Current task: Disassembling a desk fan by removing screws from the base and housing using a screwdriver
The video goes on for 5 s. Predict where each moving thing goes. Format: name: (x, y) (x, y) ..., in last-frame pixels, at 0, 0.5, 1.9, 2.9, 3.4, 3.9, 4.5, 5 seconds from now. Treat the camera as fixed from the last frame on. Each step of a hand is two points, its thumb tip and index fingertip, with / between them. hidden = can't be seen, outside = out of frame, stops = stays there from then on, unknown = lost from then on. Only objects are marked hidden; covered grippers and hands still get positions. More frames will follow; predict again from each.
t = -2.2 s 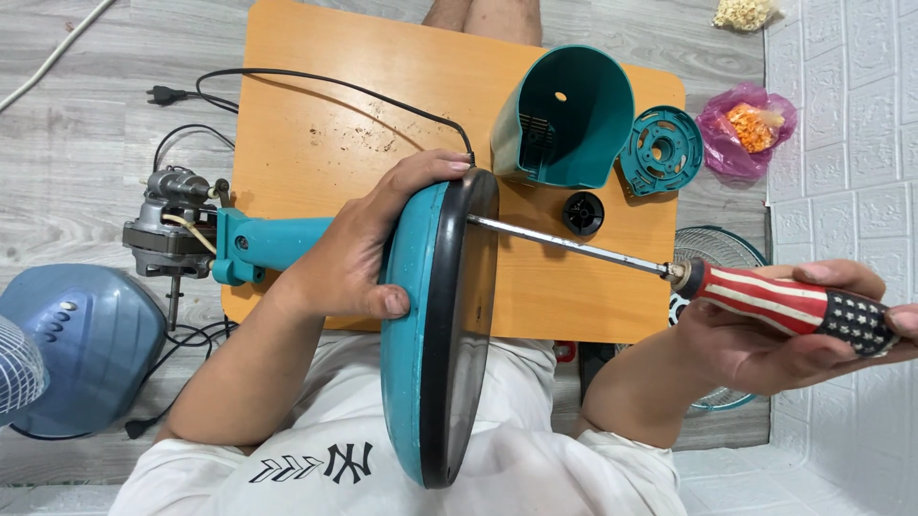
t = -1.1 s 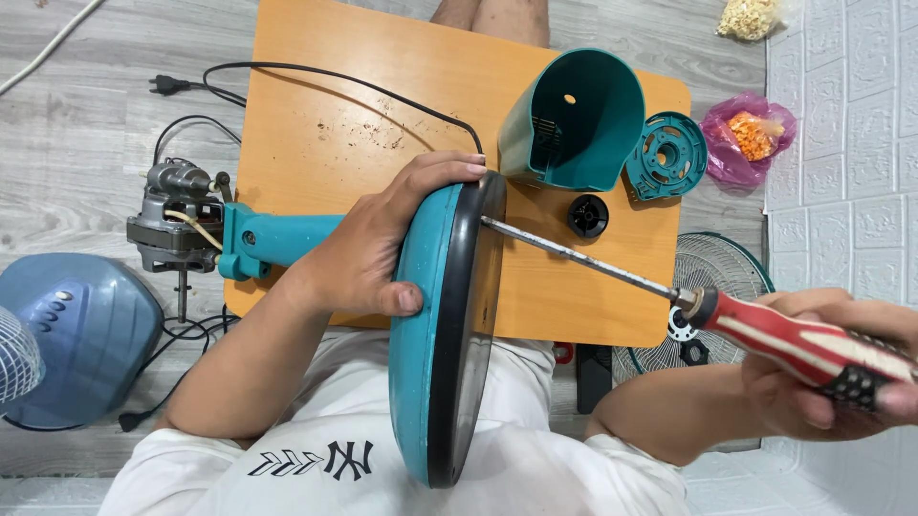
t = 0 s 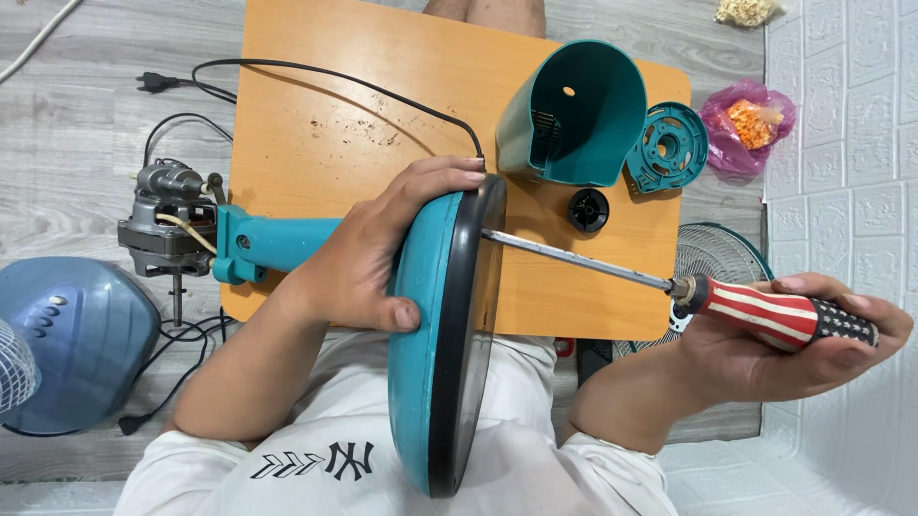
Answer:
teal desk fan body with base and motor: (430, 298) (434, 296) (433, 305) (408, 316) stops
screwdriver with American flag handle: (691, 291) (738, 313) (673, 432) (684, 377) (689, 357) (696, 355) (700, 330) (691, 330)
left hand: (426, 327)/(476, 185) (457, 357)/(484, 239) (426, 425)/(451, 304) (441, 380)/(466, 269) (440, 370)/(468, 259) (439, 363)/(467, 257) (447, 349)/(473, 246) (449, 352)/(474, 246)
right hand: (859, 365)/(852, 307) (890, 379)/(849, 288) (796, 465)/(808, 430) unknown

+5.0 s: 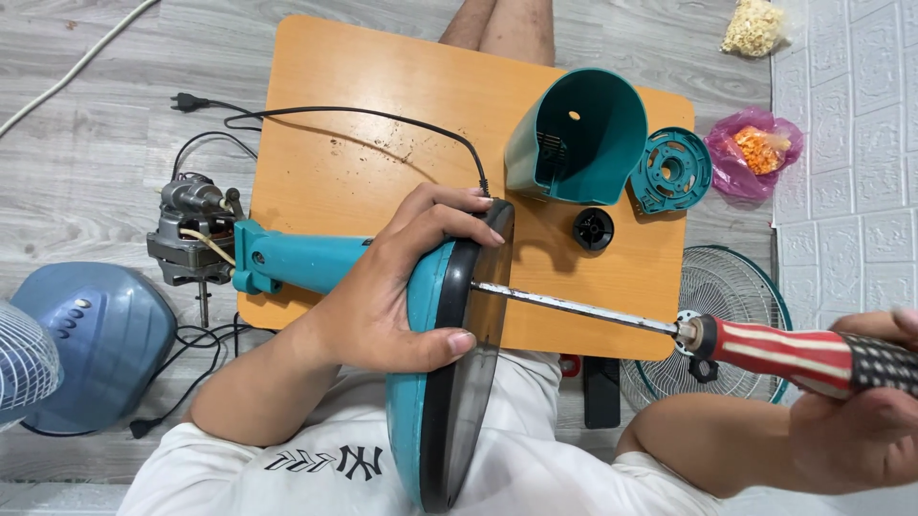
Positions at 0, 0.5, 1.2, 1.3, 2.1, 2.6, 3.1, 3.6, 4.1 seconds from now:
teal desk fan body with base and motor: (430, 312) (434, 312) (434, 311) (431, 310) (433, 309) (434, 307) (437, 307) (464, 295) (475, 296)
screwdriver with American flag handle: (697, 335) (700, 341) (698, 361) (697, 349) (703, 322) (694, 330) (717, 318) (714, 389) (684, 406)
left hand: (469, 344)/(493, 247) (471, 341)/(495, 246) (471, 341)/(497, 244) (469, 340)/(495, 244) (470, 340)/(495, 244) (469, 334)/(495, 239) (470, 335)/(496, 240) (454, 384)/(480, 284) (457, 392)/(485, 290)
right hand: (870, 402)/(901, 335) (909, 420)/(910, 351) (819, 438)/(893, 367) (825, 372)/(858, 337) (823, 328)/(876, 313) (826, 417)/(916, 353) (833, 361)/(915, 336) (858, 476)/(858, 382) (837, 485)/(819, 392)

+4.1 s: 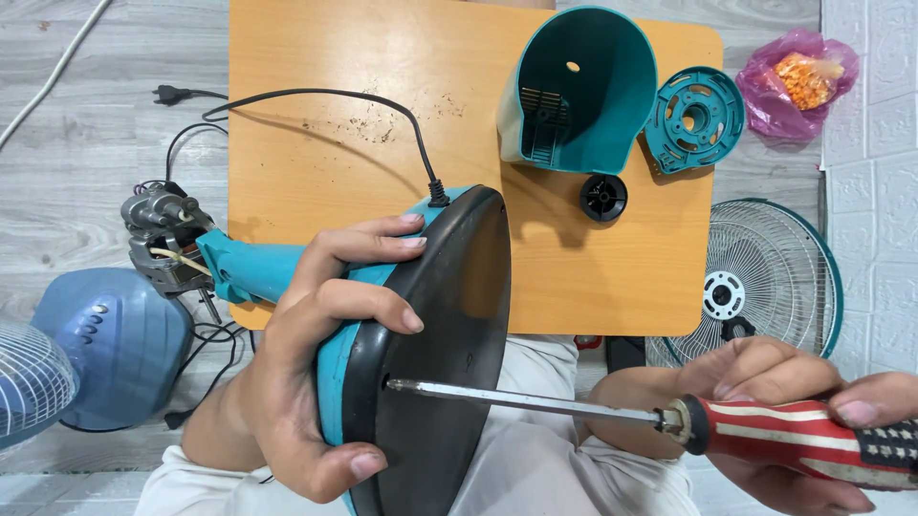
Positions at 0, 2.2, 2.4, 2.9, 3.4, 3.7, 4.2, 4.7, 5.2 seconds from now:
teal desk fan body with base and motor: (402, 337) (362, 344) (359, 347) (359, 344) (361, 343) (354, 352) (360, 348) (364, 341) (378, 342)
screwdriver with American flag handle: (681, 421) (722, 304) (706, 327) (703, 318) (702, 340) (752, 386) (770, 355) (741, 334) (690, 297)
small metal screw: hidden hidden hidden hidden hidden (440, 350) (482, 317) (449, 338) (439, 282)
left hand: (382, 455)/(414, 328) (380, 404)/(429, 266) (365, 415)/(429, 265) (361, 395)/(428, 248) (352, 400)/(424, 256) (339, 451)/(409, 306) (402, 401)/(444, 309) (447, 365)/(447, 342) (435, 303)/(429, 297)
right hand: outside/(844, 408) outside outside/(911, 293) (881, 404)/(872, 304) (893, 442)/outside outside outside (886, 390)/outside (773, 341)/(827, 318)

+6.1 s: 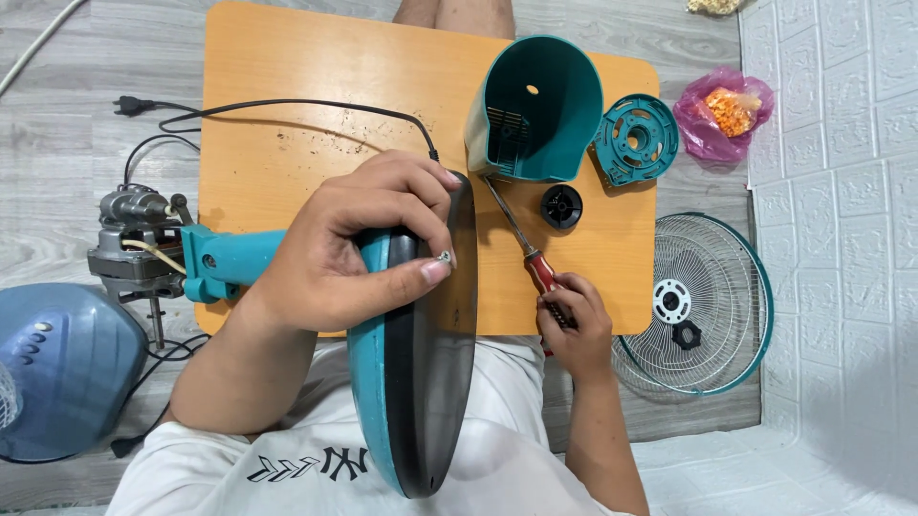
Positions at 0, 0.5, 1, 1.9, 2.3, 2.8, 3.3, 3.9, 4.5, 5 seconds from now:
teal desk fan body with base and motor: (394, 308) (393, 322) (398, 285) (406, 296) (400, 305) (390, 302) (392, 303) (351, 317) (348, 293) (350, 286)
small metal screw: (445, 257) (445, 279) (449, 303) (567, 209) hidden hidden hidden hidden hidden hidden
left hand: (441, 278)/(439, 268) (435, 296)/(438, 287) (437, 316)/(434, 304) (397, 300)/(433, 272) (397, 301)/(428, 276) (375, 352)/(409, 198) (320, 321)/(348, 191) (296, 290)/(305, 229) (293, 236)/(279, 232) (283, 245)/(298, 236)
right hand: (539, 307)/(550, 294) (467, 289)/(483, 270) (445, 310)/(454, 296) (568, 220)/(574, 209) (574, 229)/(582, 217) (464, 285)/(489, 219) (460, 275)/(489, 200) (435, 315)/(484, 187) (420, 324)/(477, 180) (403, 297)/(459, 159)

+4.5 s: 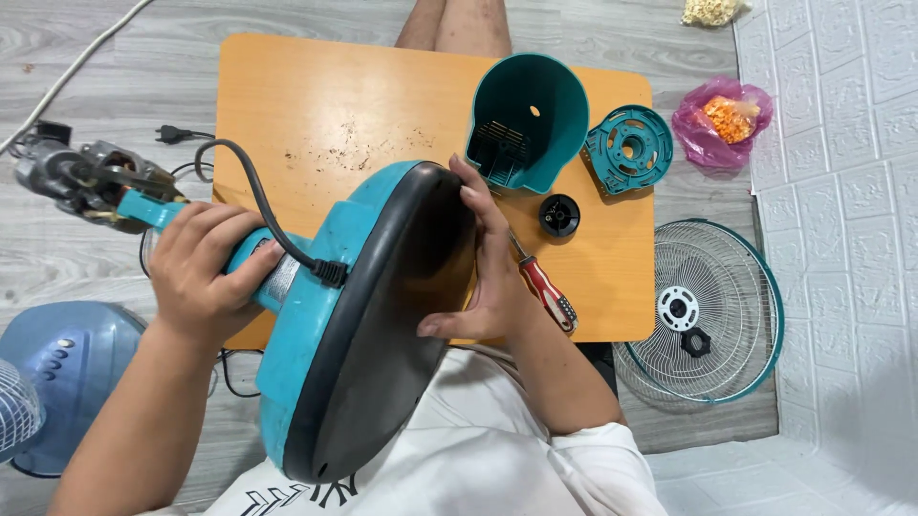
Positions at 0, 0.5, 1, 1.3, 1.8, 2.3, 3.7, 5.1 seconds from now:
teal desk fan body with base and motor: (344, 301) (347, 294) (325, 298) (335, 305) (360, 335) (347, 335) (289, 315) (283, 318)
left hand: (293, 249)/(279, 244) (284, 258)/(297, 248) (265, 271)/(261, 245) (263, 273)/(273, 267) (290, 307)/(301, 299) (289, 321)/(288, 302) (157, 399)/(233, 256) (255, 389)/(279, 216)
right hand: (414, 330)/(463, 189) (397, 303)/(447, 171) (349, 462)/(329, 351) outside/(329, 393) outside/(349, 424) outside/(311, 409) outside/(226, 399) (526, 299)/(550, 269)

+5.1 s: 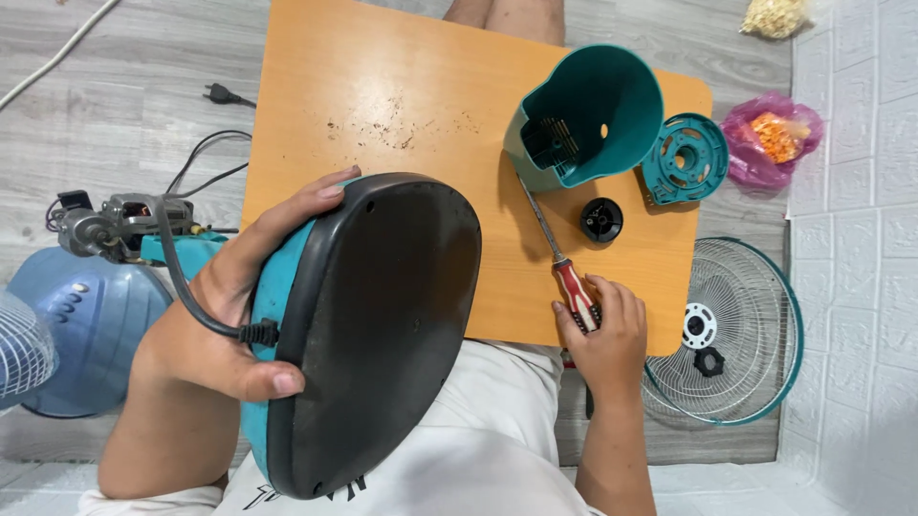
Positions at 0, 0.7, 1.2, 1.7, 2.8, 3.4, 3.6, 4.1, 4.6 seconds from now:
teal desk fan body with base and motor: (337, 315) (352, 308) (358, 306) (353, 314) (343, 333) stops
screwdriver with American flag handle: (559, 261) (622, 335) (585, 344) (562, 342) (564, 336) (571, 303) (568, 301) (572, 296) (579, 282)
left hand: (302, 388)/(342, 204) (307, 406)/(334, 230) (313, 417)/(331, 240) (304, 416)/(337, 240) (307, 414)/(351, 236) (308, 402)/(357, 220) (307, 405)/(352, 221) stops
right hand: (559, 306)/(589, 279) (664, 395)/(729, 384) (670, 404)/(745, 394) (659, 442)/(728, 380) (676, 459)/(729, 386) (731, 438)/(776, 357) (684, 415)/(717, 415) (715, 385)/(775, 329) (759, 382)/(797, 306)

